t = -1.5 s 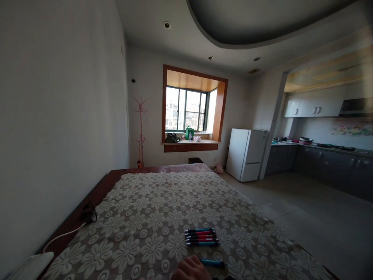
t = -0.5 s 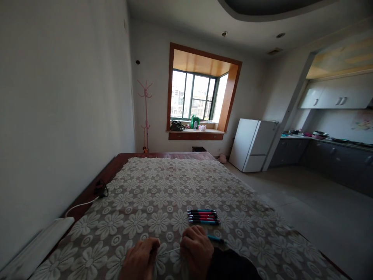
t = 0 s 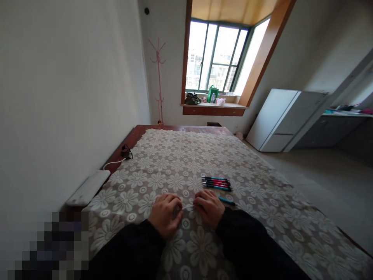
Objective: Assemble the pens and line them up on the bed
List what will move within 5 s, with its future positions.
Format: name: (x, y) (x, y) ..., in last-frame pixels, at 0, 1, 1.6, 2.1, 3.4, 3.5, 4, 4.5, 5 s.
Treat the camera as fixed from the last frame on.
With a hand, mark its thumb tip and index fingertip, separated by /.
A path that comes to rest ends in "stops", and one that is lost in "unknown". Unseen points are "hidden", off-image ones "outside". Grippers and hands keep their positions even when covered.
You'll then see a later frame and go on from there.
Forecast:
black pen barrel: (176, 209) (176, 210) hidden hidden (172, 201) (173, 202) (175, 203) (176, 206) (175, 208)
left hand: (180, 212)/(182, 208) (182, 214)/(182, 208) (179, 208)/(180, 207) (180, 206)/(181, 206) (170, 211)/(176, 198) (168, 210)/(175, 199) (170, 209)/(178, 201) (174, 212)/(179, 205) (177, 210)/(180, 207)
right hand: (195, 205)/(194, 206) (203, 205)/(199, 205) (202, 206)/(200, 206) (200, 204)/(198, 207) (205, 203)/(200, 202) (208, 202)/(201, 200) (202, 200)/(198, 200) (193, 214)/(193, 215) (196, 205)/(196, 208)

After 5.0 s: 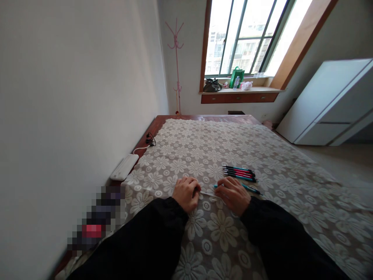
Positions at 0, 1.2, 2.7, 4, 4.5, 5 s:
black pen barrel: (195, 191) (196, 188) (196, 188) (204, 195) stops
left hand: (197, 193)/(201, 191) (195, 191)/(200, 188) (195, 190)/(200, 188) (207, 198)/(211, 195) (206, 198)/(207, 191) (208, 200)/(207, 194)
right hand: (216, 191)/(216, 194) (218, 191)/(218, 192) (220, 189)/(219, 192) (213, 196)/(213, 196) stops

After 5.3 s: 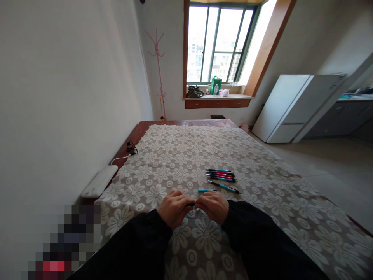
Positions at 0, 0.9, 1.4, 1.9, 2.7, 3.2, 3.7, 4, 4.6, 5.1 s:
black pen barrel: (191, 205) (177, 188) (176, 190) (182, 192) hidden hidden (184, 197) (185, 196) hidden hidden
teal pen section with black grip: (206, 191) (206, 191) (206, 191) (206, 191) (204, 192) (198, 193) (192, 197) (192, 197) (203, 188) (200, 191)
left hand: (193, 207)/(195, 204) (179, 190)/(182, 187) (178, 191)/(182, 190) (184, 193)/(185, 193) (182, 196)/(184, 199) (183, 195)/(187, 197) (184, 202)/(190, 192) (181, 204)/(189, 191) (178, 199)/(185, 197) (180, 199)/(188, 194)
right hand: (195, 205)/(198, 208) (197, 206)/(196, 205) (186, 205)/(184, 206) (188, 203)/(189, 205) (201, 194)/(201, 192) (196, 194)/(194, 193) (190, 200)/(187, 196) (191, 200)/(186, 195) (202, 190)/(200, 188) (199, 208)/(200, 205)

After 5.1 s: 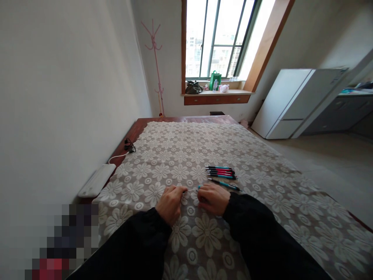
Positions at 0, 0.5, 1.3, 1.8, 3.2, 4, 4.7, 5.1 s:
right hand: (201, 206)/(202, 203) (199, 191)/(199, 193) (196, 194)/(196, 197) (195, 195)/(195, 197) (196, 195)/(197, 197) (195, 194)/(195, 195) (194, 195)/(194, 196) (197, 197)/(197, 198)

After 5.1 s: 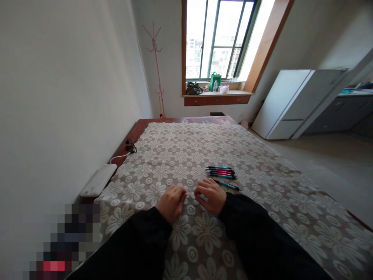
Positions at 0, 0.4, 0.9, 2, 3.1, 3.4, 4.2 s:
left hand: (185, 194)/(186, 198) (184, 194)/(186, 194) (186, 197)/(189, 193) (181, 197)/(187, 198) (187, 199)/(188, 197) (191, 202)/(186, 192) (185, 202)/(193, 192)
right hand: (195, 197)/(196, 197) (192, 199)/(192, 193) (193, 195)/(195, 198) (203, 182)/(201, 186) (193, 201)/(193, 202) (195, 200)/(196, 202) (194, 197)/(193, 201)

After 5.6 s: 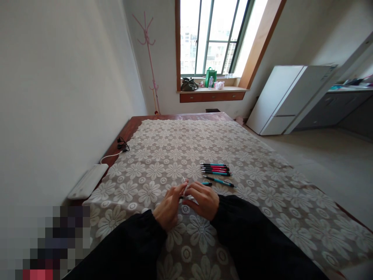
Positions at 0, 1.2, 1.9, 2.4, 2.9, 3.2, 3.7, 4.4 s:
black pen barrel: (181, 198) (178, 192) (179, 193) (179, 195) (178, 190) (176, 189) (176, 190) (178, 193)
thin white pen refill: (185, 187) (197, 178) (187, 189) (186, 193) (184, 188) hidden hidden hidden
teal pen section with black grip: (206, 184) (206, 184) hidden hidden hidden hidden (198, 185) (197, 187)
left hand: (175, 208)/(186, 183) (182, 195)/(183, 190) (182, 195)/(183, 191) (183, 197)/(185, 193) (181, 193)/(183, 191) (179, 191)/(183, 187) (178, 192)/(183, 190) (181, 194)/(185, 192)
right hand: (183, 199)/(184, 198) (203, 177)/(206, 173) (191, 189)/(193, 185) (188, 191)/(187, 192) (190, 191)/(187, 182) (193, 199)/(193, 197) (196, 184)/(195, 187) (194, 187)/(192, 190)

